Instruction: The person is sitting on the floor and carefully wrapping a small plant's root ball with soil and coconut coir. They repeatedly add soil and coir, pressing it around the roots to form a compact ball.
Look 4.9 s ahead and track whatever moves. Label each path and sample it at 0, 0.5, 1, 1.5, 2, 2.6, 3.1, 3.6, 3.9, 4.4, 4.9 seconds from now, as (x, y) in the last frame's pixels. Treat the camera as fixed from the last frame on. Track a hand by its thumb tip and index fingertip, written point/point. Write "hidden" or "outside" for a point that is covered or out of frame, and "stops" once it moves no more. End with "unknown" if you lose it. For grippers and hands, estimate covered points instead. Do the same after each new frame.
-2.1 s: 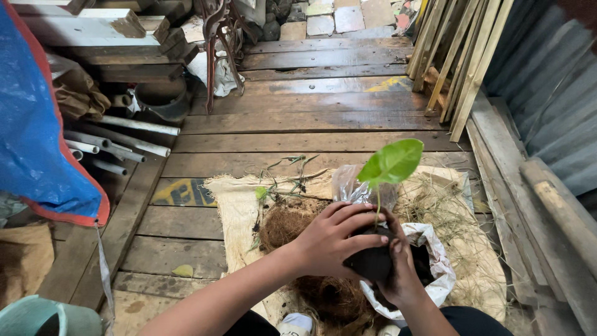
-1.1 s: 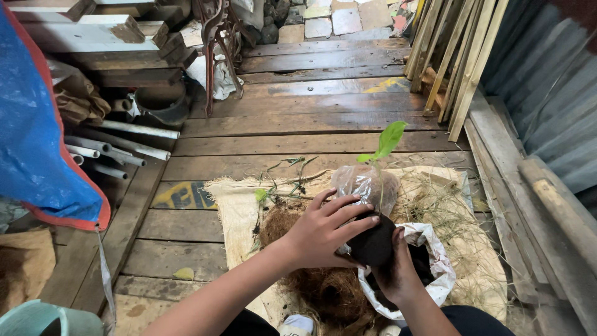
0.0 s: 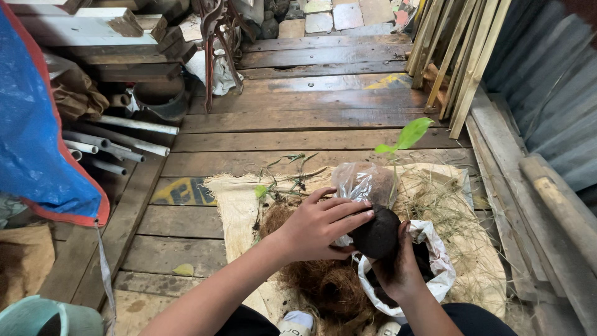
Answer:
green seedling with dark soil root ball: (376, 232) (375, 232) (373, 232) (373, 232) (373, 232) (374, 232) (374, 232) (372, 232) (373, 232) (364, 235) (363, 244)
left hand: (354, 253)/(373, 213) (352, 255)/(371, 214) (352, 258)/(371, 214) (352, 254)/(372, 213) (352, 256)/(372, 213) (351, 259)/(373, 213) (350, 262)/(372, 214) (348, 259)/(371, 213) (347, 260)/(371, 213) (363, 263)/(375, 214) (362, 272)/(375, 220)
right hand: (410, 222)/(375, 215) (408, 222)/(375, 215) (406, 221)/(373, 216) (406, 223)/(373, 217) (406, 221)/(374, 215) (406, 221)/(374, 214) (406, 220)/(372, 214) (406, 220)/(374, 214) (406, 220)/(373, 214) (390, 229)/(372, 213) (397, 227)/(361, 220)

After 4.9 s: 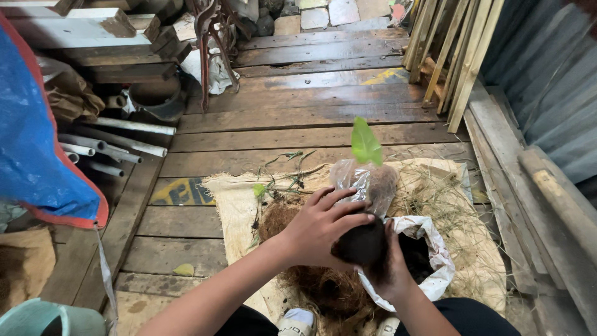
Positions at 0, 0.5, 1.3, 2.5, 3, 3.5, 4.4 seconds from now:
right hand: (394, 222)/(358, 216) (396, 218)/(361, 208) (388, 222)/(356, 218) (395, 221)/(369, 205) stops

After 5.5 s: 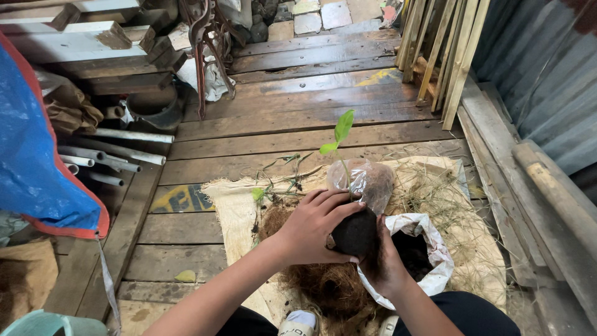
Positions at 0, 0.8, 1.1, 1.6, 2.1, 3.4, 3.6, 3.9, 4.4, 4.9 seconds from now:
left hand: (354, 261)/(362, 203) (341, 250)/(357, 199) (338, 253)/(356, 200) (339, 254)/(355, 199) (341, 251)/(356, 197) (346, 251)/(353, 197) (346, 252)/(351, 200) (345, 255)/(350, 201) (344, 251)/(354, 199) (347, 253)/(357, 202)
right hand: (384, 217)/(354, 212) (389, 214)/(359, 208) (389, 215)/(359, 210) (388, 214)/(358, 210) (387, 213)/(357, 211) (383, 216)/(357, 208) (381, 215)/(356, 209) (381, 216)/(355, 210) (384, 216)/(357, 207) (364, 224)/(362, 205)

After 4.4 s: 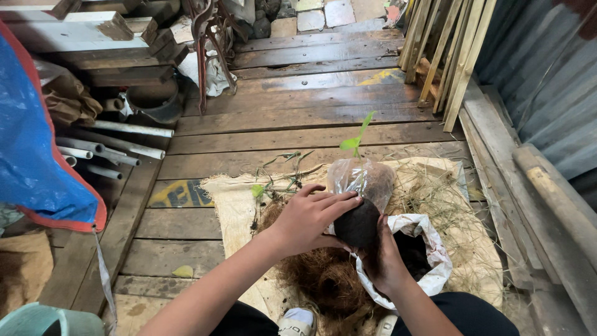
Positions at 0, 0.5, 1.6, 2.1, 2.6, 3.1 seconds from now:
green seedling with dark soil root ball: (357, 224) (352, 226) (357, 234) (357, 246) (358, 250) (355, 244)
left hand: (346, 250)/(357, 198) (350, 252)/(361, 201) (357, 264)/(364, 209) (351, 271)/(368, 226) (358, 285)/(376, 237) (368, 279)/(384, 227)
right hand: (387, 216)/(359, 206) (366, 224)/(365, 205) (366, 243)/(359, 210) (370, 251)/(357, 213) (379, 260)/(356, 211) (385, 252)/(359, 206)

